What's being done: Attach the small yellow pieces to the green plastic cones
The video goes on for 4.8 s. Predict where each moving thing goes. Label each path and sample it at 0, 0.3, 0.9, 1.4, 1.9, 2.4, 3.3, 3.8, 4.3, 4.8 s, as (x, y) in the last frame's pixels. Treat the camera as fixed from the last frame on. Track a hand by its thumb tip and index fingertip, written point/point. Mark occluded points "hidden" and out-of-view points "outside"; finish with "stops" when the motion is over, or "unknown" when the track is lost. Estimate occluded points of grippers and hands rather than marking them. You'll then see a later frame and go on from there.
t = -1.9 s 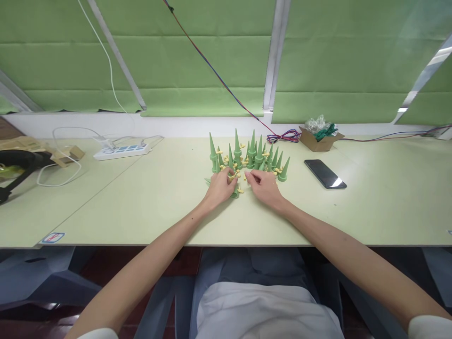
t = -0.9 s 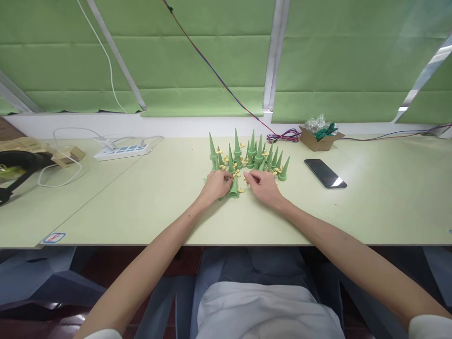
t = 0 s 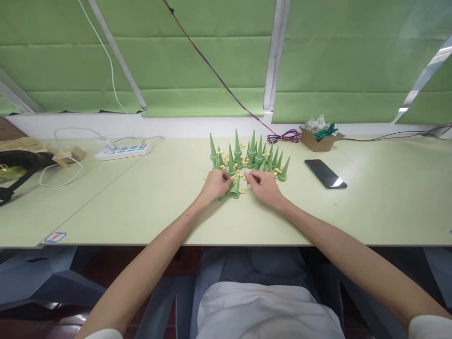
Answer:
green plastic cone: (234, 188) (234, 188) (234, 188) (234, 188) (234, 188) (234, 188) (238, 186) (236, 180) (232, 171) (230, 171)
small yellow valve piece: (232, 179) (237, 171) (243, 175) (243, 173) (242, 173) (244, 171) stops
left hand: (232, 179)/(230, 185) (239, 170)/(235, 173) (248, 177)/(243, 179) (241, 168)/(241, 170) (242, 171)/(241, 177) (240, 170)/(238, 175) (239, 187)/(236, 182) (241, 175)/(238, 172) (236, 162)/(238, 167) (235, 160)/(231, 168)
right hand: (246, 173)/(254, 186) (247, 170)/(251, 180) (244, 171)/(243, 181) (244, 171)/(246, 180) (243, 172)/(246, 176) (245, 171)/(249, 177) stops

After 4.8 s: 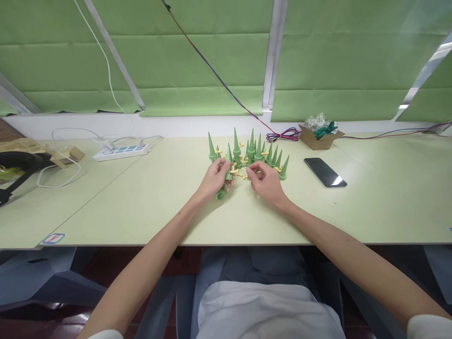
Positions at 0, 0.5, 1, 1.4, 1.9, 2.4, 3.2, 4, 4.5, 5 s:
left hand: (234, 159)/(230, 167) (239, 163)/(234, 170) (238, 162)/(233, 168) (239, 163)/(230, 170) (241, 165)/(231, 171) (242, 167)/(232, 173) (245, 168)/(235, 175) (247, 170)/(240, 177) (244, 167)/(231, 174) (247, 170)/(238, 177)
right hand: (247, 169)/(250, 174) (246, 170)/(249, 174) (246, 170)/(249, 174) (246, 171)/(248, 174) (246, 171)/(247, 175) (242, 174)/(245, 179) (241, 177)/(243, 180) (244, 170)/(247, 187) (240, 177)/(243, 177) (243, 172)/(248, 189)

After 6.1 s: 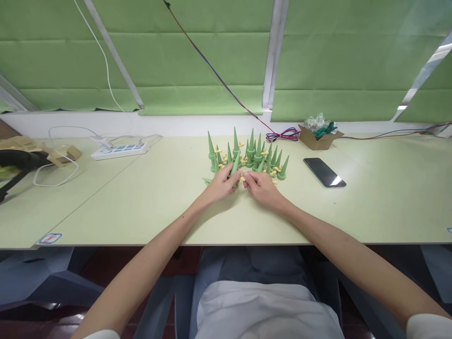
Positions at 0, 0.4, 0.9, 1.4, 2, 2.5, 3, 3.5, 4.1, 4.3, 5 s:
right hand: (243, 172)/(248, 188) (239, 177)/(241, 179) (242, 173)/(247, 190) (240, 176)/(241, 176) (243, 173)/(248, 186) (241, 177)/(243, 181) (242, 175)/(245, 185) (242, 174)/(248, 187) (242, 175)/(248, 187) (242, 176)/(247, 188) (237, 180)/(240, 188)

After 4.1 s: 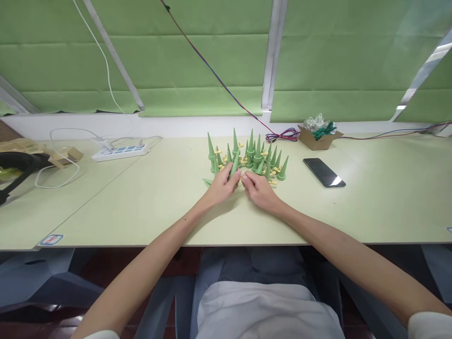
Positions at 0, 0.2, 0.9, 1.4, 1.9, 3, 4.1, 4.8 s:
green plastic cone: (234, 168) (234, 167) (232, 164) (233, 165) (243, 163) (244, 169) (245, 165) (245, 165)
green plastic cone: hidden hidden hidden hidden hidden hidden (215, 181) (232, 163)
left hand: (244, 171)/(234, 178) (245, 170)/(236, 177) (239, 168)/(231, 177) (239, 166)/(224, 177) (245, 162)/(239, 167) (249, 164)/(242, 170) (224, 184)/(220, 188) (240, 174)/(238, 173)
right hand: (242, 175)/(248, 188) (241, 177)/(247, 188) (236, 180)/(240, 188) (234, 190)/(246, 198) (234, 192)/(246, 199) (233, 192)/(246, 199) (233, 192)/(246, 200) (248, 170)/(238, 181)

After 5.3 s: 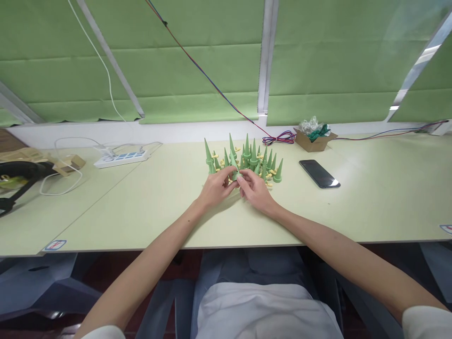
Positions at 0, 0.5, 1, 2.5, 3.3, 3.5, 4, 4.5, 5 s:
green plastic cone: (234, 168) (240, 167) (231, 170) (227, 194) stops
left hand: (237, 180)/(238, 173) (236, 175)/(233, 166) (238, 174)/(230, 178) (229, 176)/(225, 182) (231, 175)/(227, 184) (232, 176)/(228, 184) (237, 176)/(236, 184) (236, 175)/(233, 184) (235, 172)/(232, 180)
right hand: (238, 176)/(236, 176) (238, 175)/(241, 171) (234, 183)/(237, 174) (247, 188)/(238, 183) (243, 189)/(236, 185) (243, 189)/(236, 186) (240, 180)/(239, 178) (239, 179)/(239, 176) (240, 174)/(240, 174)

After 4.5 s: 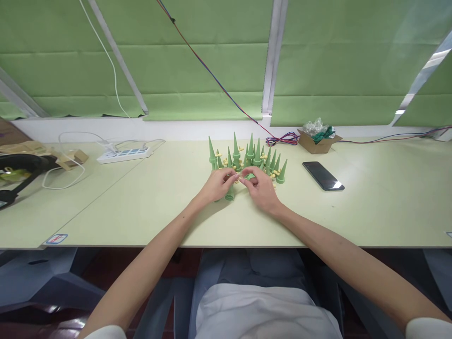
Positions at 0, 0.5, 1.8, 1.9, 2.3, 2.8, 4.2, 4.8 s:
green plastic cone: (230, 193) (230, 193) (230, 193) (230, 193) (231, 193) (231, 192) (235, 179) (237, 179)
left hand: (239, 174)/(236, 184) (238, 172)/(235, 179) (235, 181)/(228, 187) (235, 181)/(228, 188) (235, 187)/(227, 194) (234, 185)/(229, 191) (242, 175)/(234, 175) (241, 175)/(233, 177)
right hand: (242, 178)/(242, 175) (243, 174)/(243, 173) (243, 173)/(246, 179) (243, 173)/(246, 179) (242, 175)/(244, 179) (241, 175)/(243, 181) (242, 176)/(245, 183) (241, 176)/(246, 185)

